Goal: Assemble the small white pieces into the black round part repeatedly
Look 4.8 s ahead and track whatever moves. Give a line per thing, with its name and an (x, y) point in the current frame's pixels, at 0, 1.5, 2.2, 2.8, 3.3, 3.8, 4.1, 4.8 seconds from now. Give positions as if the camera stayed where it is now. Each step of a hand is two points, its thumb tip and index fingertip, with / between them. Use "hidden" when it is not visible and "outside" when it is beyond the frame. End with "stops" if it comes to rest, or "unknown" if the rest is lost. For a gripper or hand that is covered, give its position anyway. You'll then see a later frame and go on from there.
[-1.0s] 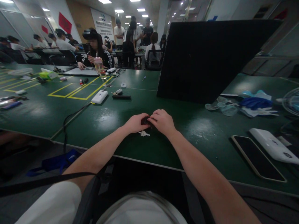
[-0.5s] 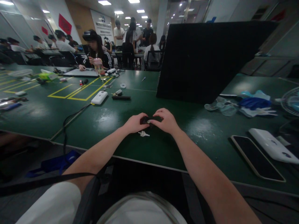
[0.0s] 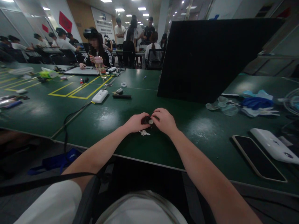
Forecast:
black round lock part: (147, 120) (144, 119) (144, 119) (144, 119) (137, 116) (106, 107) (99, 104) (161, 118)
small silvery-white keys: (145, 133) (154, 115) (150, 120) (151, 121) (145, 118) (113, 111) (121, 110) hidden
left hand: (149, 126)/(149, 118) (147, 124)/(147, 117) (147, 124)/(147, 117) (148, 125)/(147, 117) (139, 120)/(139, 112) (106, 110)/(109, 103) (103, 105)/(97, 100) (162, 121)/(160, 114)
right hand: (152, 118)/(152, 119) (153, 117)/(154, 114) (154, 119)/(150, 117) (158, 110)/(159, 120) (161, 109)/(161, 121) (160, 111)/(161, 122) (160, 111)/(161, 122) (185, 103)/(175, 113)

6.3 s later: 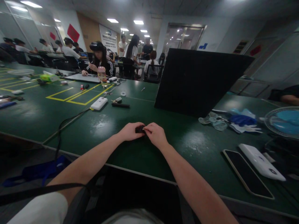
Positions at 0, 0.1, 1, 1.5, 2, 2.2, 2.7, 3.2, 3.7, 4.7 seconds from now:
black round lock part: (140, 129) (140, 128) (141, 127) (140, 129) (140, 129) (140, 128) (121, 118) (105, 110) (152, 125) (141, 122)
small silvery-white keys: (144, 129) (144, 128) (156, 137) (146, 131) (148, 131) (148, 130) (114, 122) (112, 123) hidden hidden
left hand: (143, 135)/(146, 126) (143, 134)/(145, 126) (141, 131)/(142, 123) (143, 133)/(144, 126) (143, 133)/(144, 126) (142, 133)/(143, 126) (107, 124)/(114, 118) (108, 110)/(105, 107) (153, 129)/(151, 121) (143, 124)/(141, 117)
right hand: (146, 130)/(142, 129) (146, 130)/(142, 130) (158, 138)/(154, 135) (148, 130)/(147, 131) (157, 124)/(160, 136) (156, 129)/(159, 138) (154, 132)/(159, 138) (154, 132)/(159, 138) (161, 126)/(163, 133) (153, 133)/(150, 128)

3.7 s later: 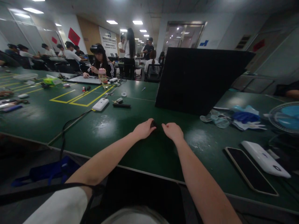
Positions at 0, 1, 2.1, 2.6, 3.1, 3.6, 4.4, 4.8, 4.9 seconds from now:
black round lock part: (153, 124) (142, 122) (144, 128) stops
small silvery-white keys: hidden hidden hidden (159, 127) (158, 122) (153, 124) (153, 126) stops
left hand: (154, 128)/(152, 120) (144, 123)/(142, 116) (147, 134)/(150, 126) stops
right hand: (162, 125)/(164, 132) (154, 132)/(151, 128) (150, 131)/(145, 132) (156, 130)/(152, 121) (154, 123)/(155, 120) (153, 124)/(152, 119) (153, 128)/(150, 125) stops

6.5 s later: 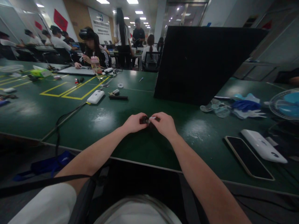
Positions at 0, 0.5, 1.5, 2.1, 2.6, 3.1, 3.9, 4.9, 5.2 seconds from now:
black round lock part: (144, 120) (144, 120) (144, 119) (143, 119) (144, 119) (144, 120) (144, 120) (117, 105) (139, 111)
small silvery-white keys: (152, 118) (151, 120) (149, 119) (150, 119) (152, 120) (153, 121) (152, 120) (118, 117) (125, 118)
left hand: (147, 125)/(147, 117) (147, 125)/(147, 118) (147, 124)/(147, 117) (146, 124)/(146, 116) (147, 124)/(146, 117) (147, 125)/(147, 117) (147, 124)/(146, 117) (119, 106)/(113, 102) (141, 113)/(137, 107)
right hand: (151, 118)/(151, 118) (150, 120)/(150, 121) (150, 119)/(150, 120) (152, 119)/(151, 119) (154, 119)/(153, 120) (154, 120)/(152, 121) (158, 110)/(160, 123) (144, 124)/(149, 125) (137, 132)/(142, 118)

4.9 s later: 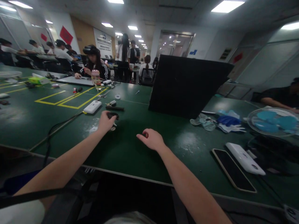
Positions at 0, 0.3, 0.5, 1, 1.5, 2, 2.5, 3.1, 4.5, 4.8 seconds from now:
black round lock part: (113, 116) (134, 122) (144, 129) (137, 122) (135, 127) (137, 132) stops
small silvery-white keys: (113, 128) (119, 129) (124, 130) (135, 132) (148, 134) (145, 135) (148, 131) (152, 128) (146, 132) (145, 132)
left hand: (115, 116)/(109, 113) (135, 124)/(132, 119) (146, 126)/(142, 121) (139, 122)/(137, 120) (137, 129)/(135, 122) (140, 137)/(141, 130) (141, 138)/(142, 131) (141, 136)/(141, 129) stops
right hand: (137, 135)/(143, 136) (131, 143)/(136, 130) (139, 139)/(144, 130) (141, 138)/(141, 134) (144, 136)/(145, 133) (140, 135)/(139, 134) (141, 135)/(139, 134) (147, 131)/(149, 126) (143, 134)/(142, 130) (144, 133)/(143, 128)

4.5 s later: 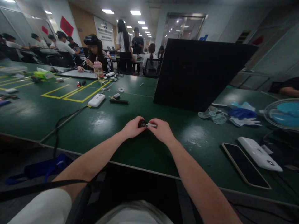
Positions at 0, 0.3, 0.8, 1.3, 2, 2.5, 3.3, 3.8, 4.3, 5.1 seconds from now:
black round lock part: (142, 124) (142, 124) (142, 124) (142, 123) (142, 124) (142, 124) (142, 123) (142, 123) (143, 123) (101, 119)
small silvery-white keys: (152, 125) (151, 124) (151, 124) (149, 125) (148, 126) (148, 126) (148, 126) (149, 124) (149, 125) (105, 117)
left hand: (146, 128)/(145, 121) (145, 127)/(144, 121) (146, 128)/(145, 121) (145, 128)/(144, 120) (145, 128)/(144, 121) (146, 128)/(144, 121) (146, 128)/(145, 120) (146, 127)/(145, 120) (146, 128)/(145, 120) (98, 119)/(106, 114)
right hand: (149, 127)/(148, 122) (149, 126)/(149, 120) (149, 126)/(148, 123) (148, 125)/(148, 126) (150, 124)/(149, 125) (148, 124)/(150, 127) (148, 121)/(151, 130) (152, 124)/(151, 125) (150, 121)/(154, 127) (148, 124)/(150, 127)

